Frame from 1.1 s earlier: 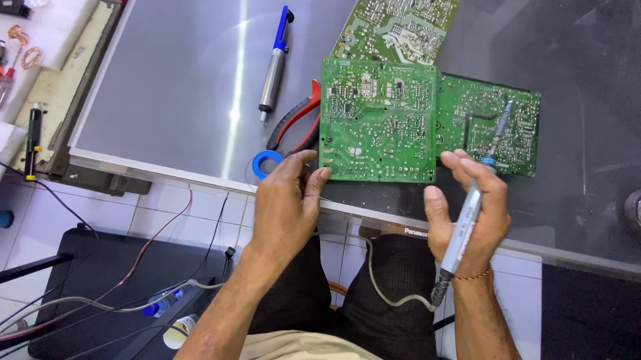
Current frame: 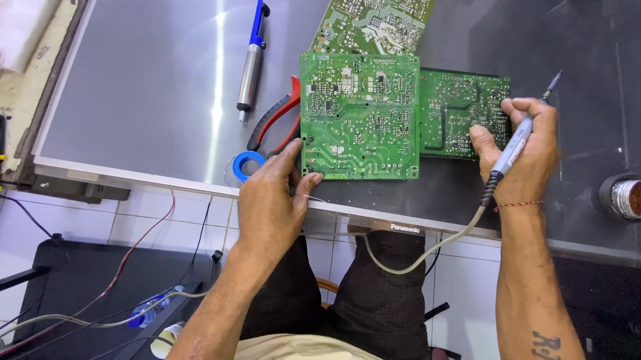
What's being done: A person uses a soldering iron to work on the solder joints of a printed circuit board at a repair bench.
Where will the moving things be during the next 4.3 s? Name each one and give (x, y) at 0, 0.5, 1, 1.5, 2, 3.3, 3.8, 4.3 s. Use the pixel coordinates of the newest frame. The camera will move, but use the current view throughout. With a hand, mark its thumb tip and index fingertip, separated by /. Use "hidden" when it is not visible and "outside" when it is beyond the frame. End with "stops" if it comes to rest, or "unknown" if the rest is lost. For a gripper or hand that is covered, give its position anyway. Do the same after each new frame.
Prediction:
grey-blue soldering iron: (517, 143) (502, 141) (386, 65) (244, 47) (257, 47) (499, 138) (534, 152) (577, 197)
silver and blue desoldering pump: (253, 62) (253, 62) (253, 62) (247, 49) (244, 41) (447, 119) (451, 115) (452, 116)
dark green circuit board: (461, 114) (447, 118) (463, 113) stops
thin solder wire: (312, 198) (312, 197) (339, 195) hidden hidden (317, 195) (310, 199) (314, 166)
left hand: (319, 176)/(298, 138) (318, 174)/(297, 138) (342, 172)/(323, 134) (333, 173)/(313, 147) (324, 177)/(305, 149) (325, 173)/(307, 143) (332, 174)/(306, 146) (302, 172)/(316, 154)
right hand: (473, 130)/(512, 105) (462, 132)/(492, 104) (325, 56)/(361, 13) (249, 79)/(234, 29) (257, 79)/(247, 32) (462, 144)/(486, 113) (480, 137)/(524, 125) (601, 226)/(579, 154)

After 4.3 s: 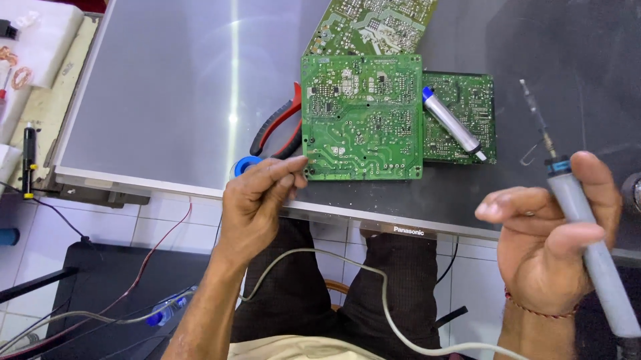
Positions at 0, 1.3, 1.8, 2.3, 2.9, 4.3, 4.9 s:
grey-blue soldering iron: (573, 200) (501, 195) (474, 172) (461, 174) stops
thin solder wire: (303, 172) (318, 155) (329, 168) (333, 169) stops
left hand: (293, 179)/(305, 161) (320, 152)/(315, 160) (326, 168)/(321, 170) stops
right hand: (595, 232)/(578, 155) (496, 213)/(511, 185) (477, 156)/(470, 162) (457, 162)/(459, 166) (453, 160)/(455, 165) stops

